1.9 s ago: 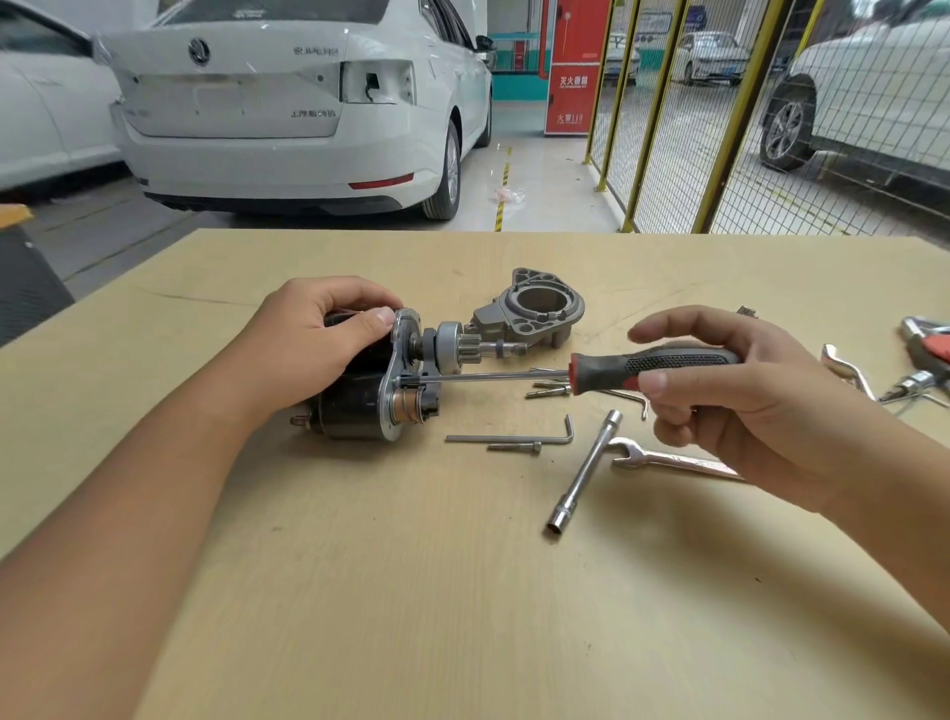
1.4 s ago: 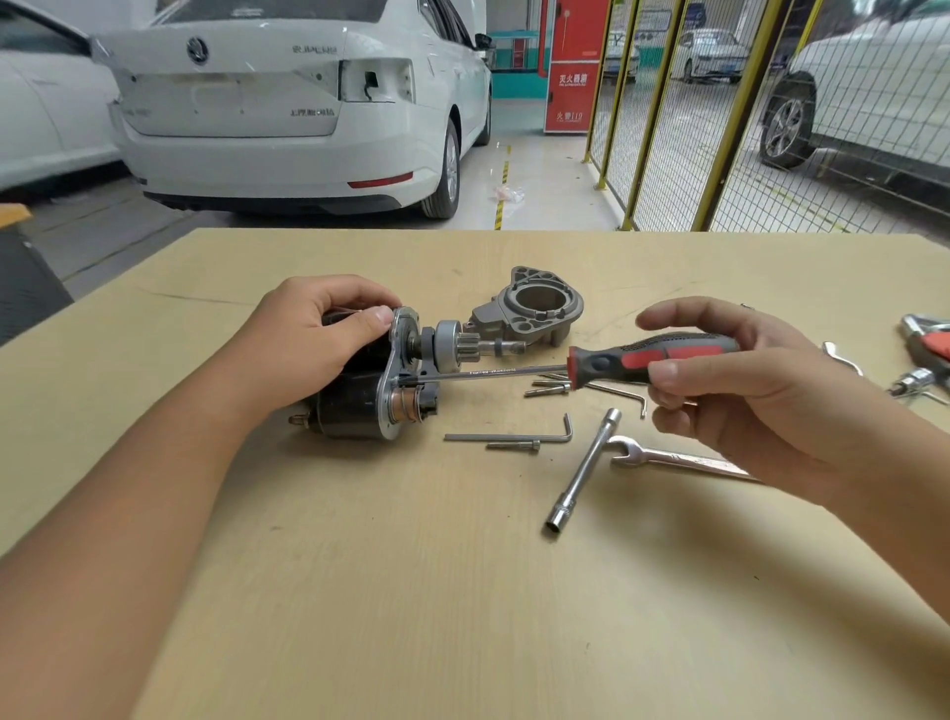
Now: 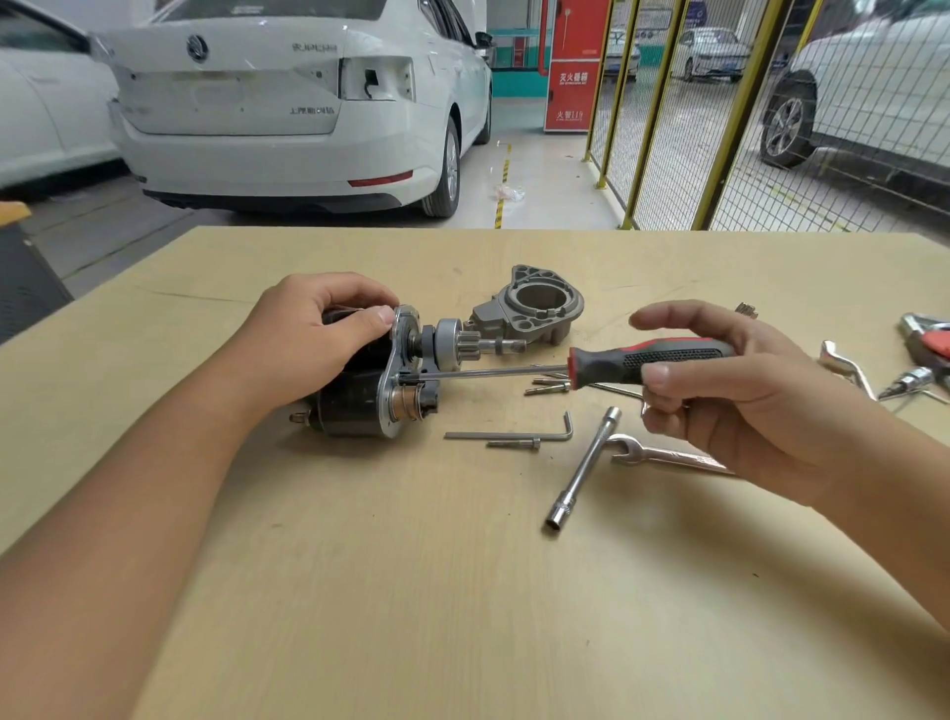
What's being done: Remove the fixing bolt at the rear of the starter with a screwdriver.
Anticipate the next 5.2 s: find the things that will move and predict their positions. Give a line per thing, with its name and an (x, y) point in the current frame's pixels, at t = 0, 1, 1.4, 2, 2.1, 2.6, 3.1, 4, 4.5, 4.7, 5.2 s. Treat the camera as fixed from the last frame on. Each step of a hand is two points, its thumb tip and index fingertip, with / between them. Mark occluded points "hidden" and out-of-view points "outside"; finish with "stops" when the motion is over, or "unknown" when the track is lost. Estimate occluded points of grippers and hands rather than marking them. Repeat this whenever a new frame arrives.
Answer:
right hand: (649, 386)/(625, 331) (645, 357)/(618, 348) (640, 397)/(624, 341) (656, 315)/(617, 356) (652, 324)/(621, 348) (650, 345)/(625, 343) (650, 371)/(626, 342) (646, 379)/(623, 340) (648, 391)/(627, 341) (638, 335)/(618, 356) (642, 339)/(617, 358)

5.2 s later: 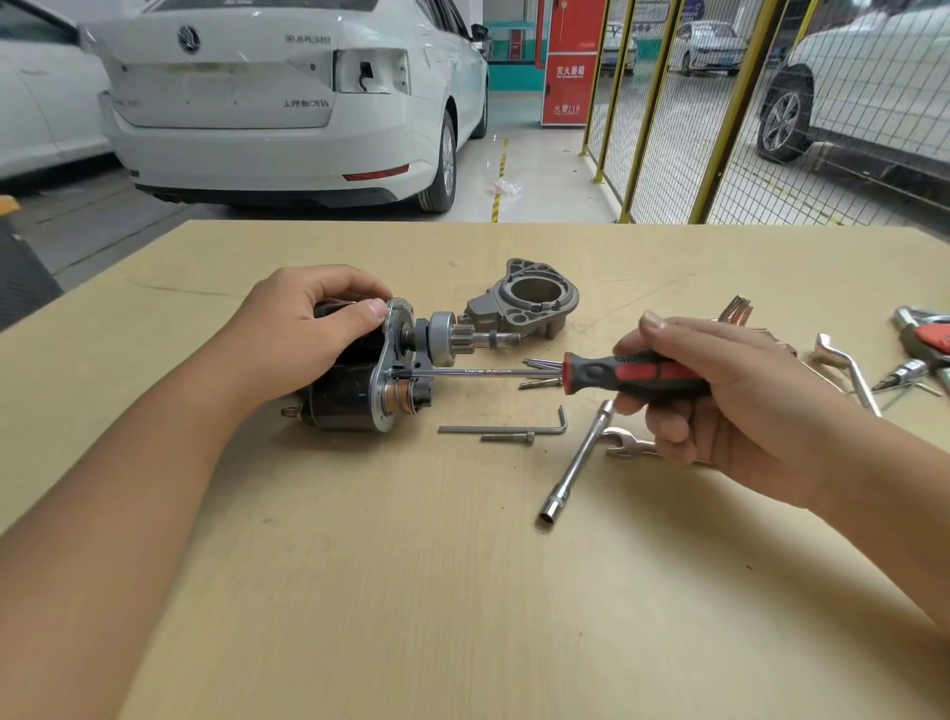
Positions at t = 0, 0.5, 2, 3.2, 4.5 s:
right hand: (636, 331)/(610, 351) (643, 320)/(615, 342) (640, 334)/(617, 350) (645, 330)/(620, 331) (637, 331)/(610, 348)

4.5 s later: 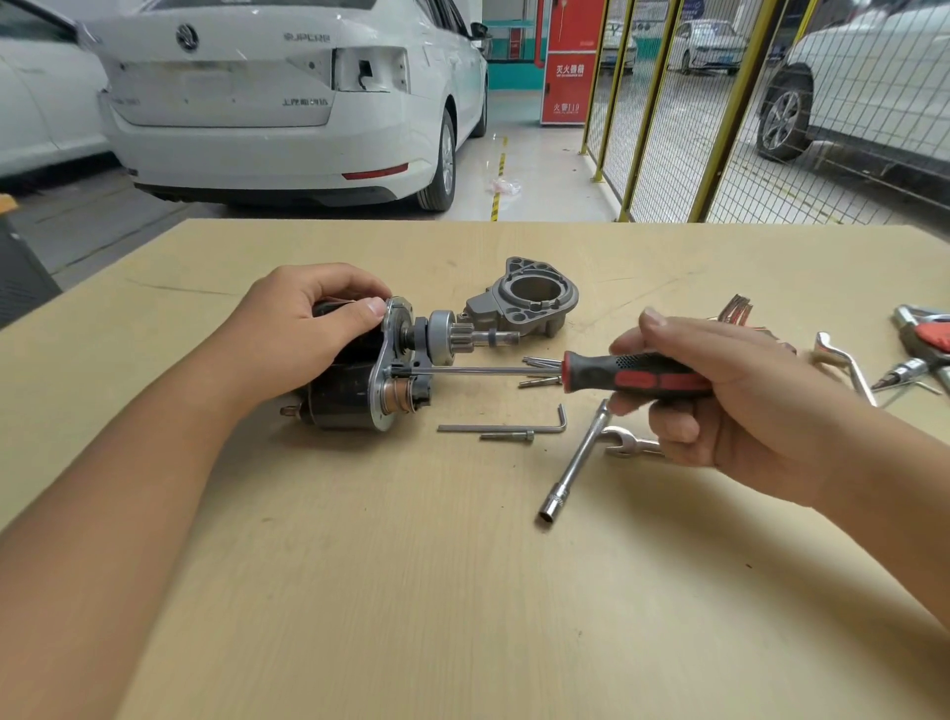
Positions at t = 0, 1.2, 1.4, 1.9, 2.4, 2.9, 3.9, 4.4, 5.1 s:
right hand: (636, 329)/(609, 346) (646, 363)/(622, 327) (635, 337)/(611, 343) (644, 320)/(614, 340) (642, 327)/(614, 341) (642, 327)/(611, 352) (638, 341)/(616, 350) (634, 367)/(616, 342) (627, 339)/(606, 362)

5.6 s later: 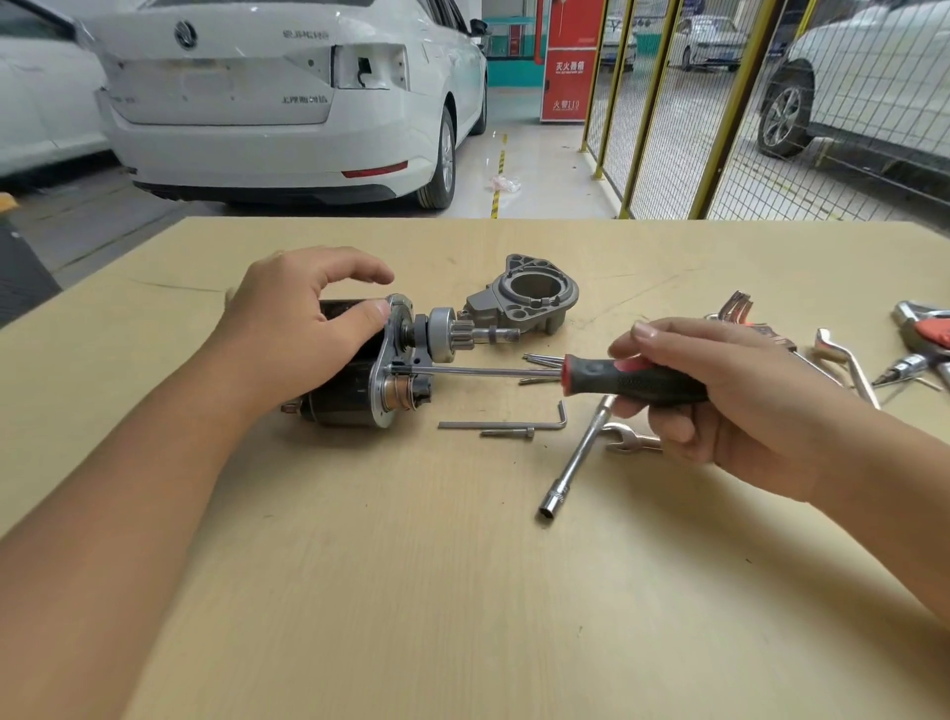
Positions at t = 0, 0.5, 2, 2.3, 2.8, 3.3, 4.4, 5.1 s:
red and black screwdriver: (588, 376) (595, 364) (614, 338) (615, 340) (611, 340) (612, 337) (638, 325) (639, 320)
black starter motor: (371, 371) (374, 354) (416, 362) (416, 360) (415, 358) (413, 357) (372, 350) (345, 360)
small screw: (401, 368) (407, 367) hidden hidden hidden hidden (491, 452) (491, 452)
left hand: (391, 299)/(396, 286) (389, 367)/(402, 377) (385, 354)/(402, 371) (393, 346)/(408, 363) (390, 354)/(406, 373) (402, 328)/(405, 343) (397, 373)/(414, 291) (339, 395)/(369, 331)
right hand: (631, 337)/(610, 364) (643, 385)/(630, 335) (663, 351)/(673, 323) (661, 350)/(671, 323) (659, 353)/(668, 327) (665, 353)/(672, 325) (678, 333)/(707, 329) (681, 330)/(704, 324)

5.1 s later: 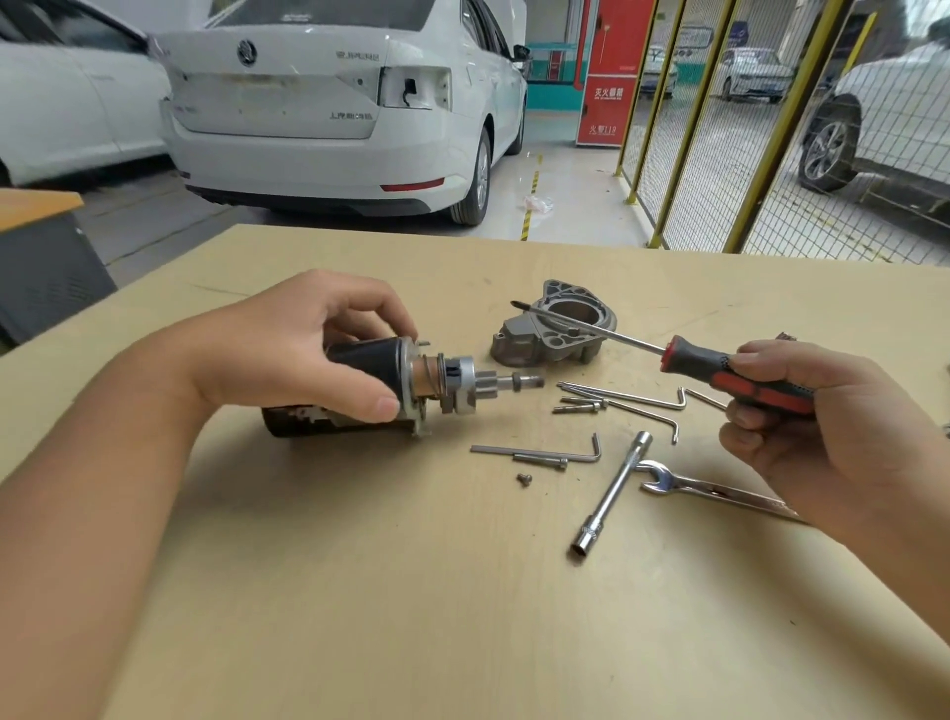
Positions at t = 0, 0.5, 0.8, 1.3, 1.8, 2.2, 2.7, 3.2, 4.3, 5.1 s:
red and black screwdriver: (683, 358) (676, 358) (669, 360) (670, 355) (650, 376) (617, 385) (605, 403) (609, 401) (614, 389) (617, 376)
black starter motor: (389, 379) (364, 351) (382, 365) (377, 408) stops
left hand: (381, 413)/(412, 350) (358, 260)/(391, 256) (414, 303)/(383, 273) (423, 330)/(437, 331) (429, 346)/(447, 319) (421, 350)/(447, 313) (418, 350)/(444, 312) (417, 345)/(443, 317) (422, 349)/(444, 321) (413, 342)/(444, 325)
right hand: (727, 371)/(752, 367) (721, 372)/(753, 372) (714, 377)/(746, 378) (723, 364)/(746, 381) (702, 372)/(722, 383) (676, 385)/(679, 391) (663, 401)/(658, 408) (666, 402)/(659, 407) (693, 356)/(678, 372) (700, 391)/(684, 337)

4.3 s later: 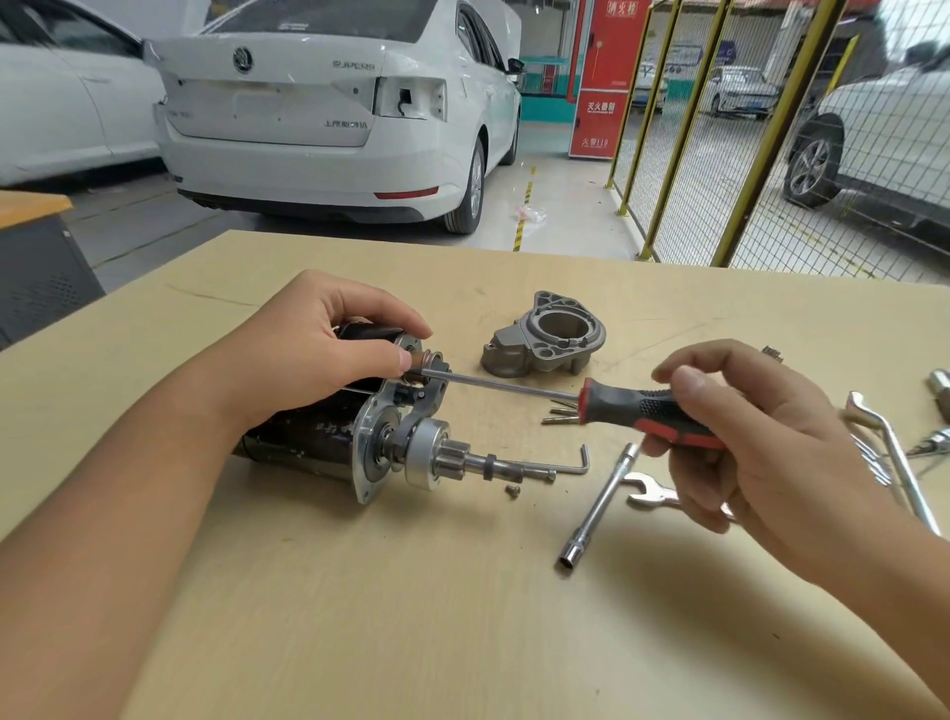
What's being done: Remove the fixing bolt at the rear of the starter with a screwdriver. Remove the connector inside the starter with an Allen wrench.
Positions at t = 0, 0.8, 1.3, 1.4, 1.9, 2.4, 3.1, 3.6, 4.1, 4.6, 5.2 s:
red and black screwdriver: (601, 402) (603, 389) (601, 385) (600, 390) (608, 398) (619, 407) (550, 410) stops
black starter motor: (359, 419) (363, 416) (362, 411) (361, 412) (365, 419) (362, 423) (354, 428) (352, 446) (345, 447) stops
L-shaped Allen wrench: (564, 469) (564, 469) (564, 469) (564, 469) (564, 469) (564, 469) (533, 459) (491, 413) (441, 360) (441, 391) (451, 397)
left hand: (412, 360)/(433, 333) (403, 354)/(433, 336) (385, 332)/(429, 325) (383, 330)/(425, 327) (410, 347)/(429, 333) (415, 355)/(423, 347) (398, 364)/(423, 378) (395, 358)/(416, 387) (379, 372)/(417, 396) (383, 364)/(416, 386) (408, 390)/(413, 399)
right hand: (677, 372)/(663, 386) (683, 407)/(669, 352) (685, 414)/(670, 356) (706, 381)/(660, 362) (663, 429)/(659, 385) (655, 441)/(656, 402) (595, 460)/(585, 462) (584, 449)/(608, 436) (488, 379)/(497, 396) (492, 399)/(495, 424) (489, 403)/(494, 425)

